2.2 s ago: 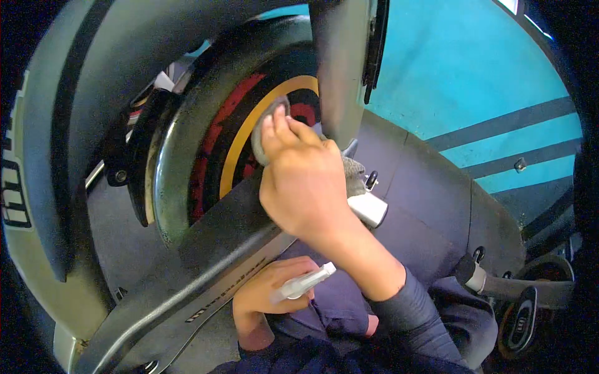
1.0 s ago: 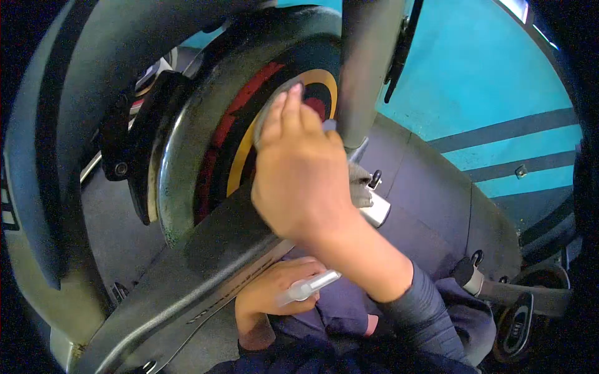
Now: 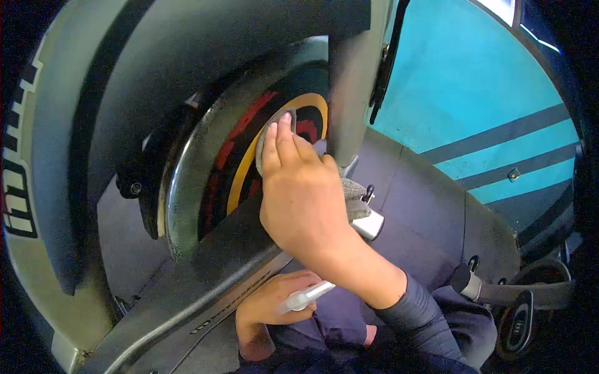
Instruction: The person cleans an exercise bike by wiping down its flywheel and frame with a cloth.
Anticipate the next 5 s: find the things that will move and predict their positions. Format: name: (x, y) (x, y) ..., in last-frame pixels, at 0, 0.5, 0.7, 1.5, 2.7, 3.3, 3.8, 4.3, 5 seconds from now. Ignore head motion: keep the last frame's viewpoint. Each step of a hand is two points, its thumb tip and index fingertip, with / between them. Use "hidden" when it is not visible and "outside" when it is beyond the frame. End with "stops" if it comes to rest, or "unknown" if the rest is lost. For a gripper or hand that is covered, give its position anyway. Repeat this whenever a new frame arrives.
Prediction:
grey cleaning cloth: (350, 194) (353, 193) (343, 195) (343, 195) (351, 192) (343, 192) (358, 184) (316, 201) (442, 250)
clear spray bottle with white nozzle: (303, 298) (305, 296) (299, 301) (302, 298) (305, 296) (301, 299) (300, 296) (305, 301) (310, 323)
left hand: (313, 310)/(319, 292) (314, 311)/(319, 293) (311, 313)/(313, 302) (311, 310)/(321, 295) (313, 309)/(321, 294) (312, 311)/(318, 295) (310, 309)/(321, 289) (311, 291)/(320, 271) (308, 307)/(282, 266)
right hand: (278, 173)/(285, 122) (280, 177)/(284, 125) (265, 203)/(263, 147) (273, 179)/(281, 129) (286, 175)/(287, 121) (270, 186)/(273, 128) (293, 193)/(271, 155) (325, 227)/(310, 210) (454, 244)/(457, 221)

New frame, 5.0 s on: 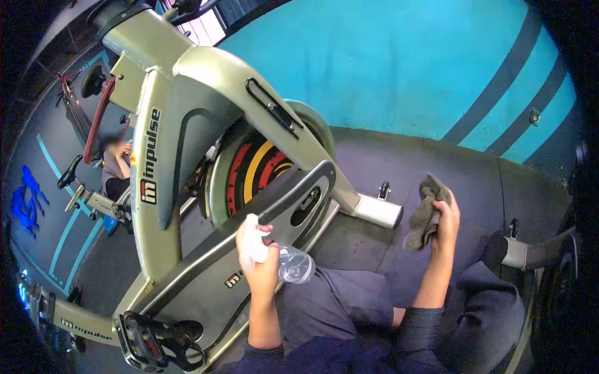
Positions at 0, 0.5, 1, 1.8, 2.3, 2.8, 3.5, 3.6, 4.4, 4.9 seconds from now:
grey cleaning cloth: (425, 213) (410, 212) (381, 215) (257, 184) (251, 150) (271, 185) (261, 149) (258, 157) (295, 179) (310, 174)
clear spray bottle with white nozzle: (279, 258) (267, 265) (265, 266) (284, 267) stops
left hand: (276, 247)/(255, 218) (266, 252)/(237, 219) (267, 256)/(238, 223) (293, 266)/(285, 248) (293, 268)/(283, 236) (294, 267)/(286, 242) (293, 269)/(284, 237) (293, 269)/(283, 238) (293, 267)/(284, 238) (293, 273)/(285, 241)
right hand: (433, 204)/(433, 183) (417, 201)/(415, 179) (387, 204)/(381, 180) (230, 204)/(229, 169) (255, 167)/(254, 136) (243, 201)/(238, 172) (258, 167)/(265, 141) (254, 176)/(261, 150) (256, 187)/(260, 164) (269, 167)/(278, 144)

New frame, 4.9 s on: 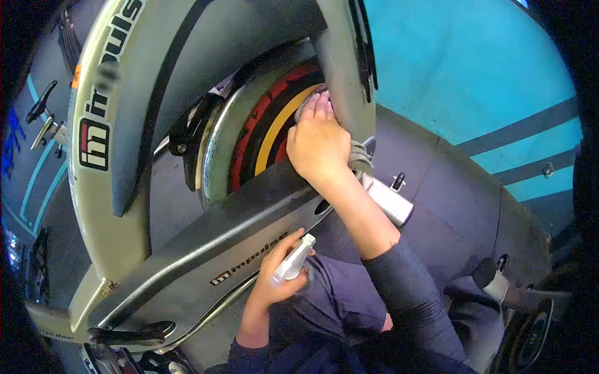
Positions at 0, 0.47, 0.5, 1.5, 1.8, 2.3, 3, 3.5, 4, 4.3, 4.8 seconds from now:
grey cleaning cloth: (356, 151) (344, 159) (347, 157) (358, 159) (326, 160) (346, 167) (325, 170) (351, 154) (346, 169) (337, 166) (350, 168)
right hand: (299, 124)/(320, 96) (283, 147)/(296, 111) (288, 140)/(301, 106) (294, 143)/(304, 110) (263, 167)/(271, 128) (282, 151)/(286, 112) (261, 168)/(265, 123) (285, 128)/(298, 88) (285, 141)/(299, 107) (277, 159)/(287, 120) (287, 148)/(297, 113)

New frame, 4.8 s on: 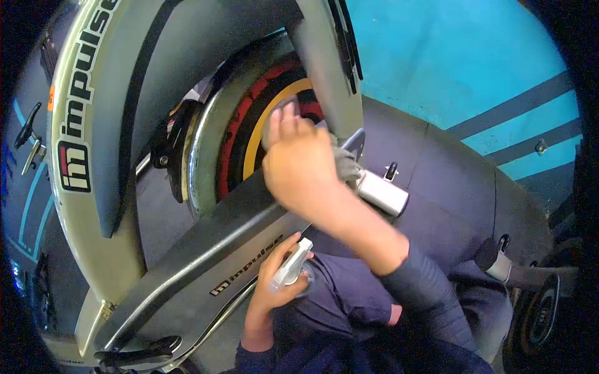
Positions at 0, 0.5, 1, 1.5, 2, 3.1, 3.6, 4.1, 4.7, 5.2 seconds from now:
grey cleaning cloth: (341, 163) (342, 168) (341, 163) (337, 161) (340, 153) (333, 149) (342, 147) (322, 149) (325, 155) (322, 154)
clear spray bottle with white nozzle: (293, 268) (295, 270) (294, 278) (294, 268) (297, 266) (296, 284) (288, 262) stops
left hand: (305, 272)/(295, 235) (306, 270)/(299, 233) (304, 270)/(298, 236) (303, 265)/(297, 247) (305, 266)/(302, 248) (303, 277)/(295, 246) (299, 256)/(291, 234) (299, 259)/(290, 239) stops
right hand: (273, 148)/(280, 111) (258, 162)/(277, 112) (258, 165)/(274, 115) (268, 178)/(265, 133) (267, 151)/(286, 100) (265, 173)/(264, 126) (277, 137)/(296, 89) (263, 167)/(266, 124) (264, 158)/(273, 117) (269, 151)/(278, 116)

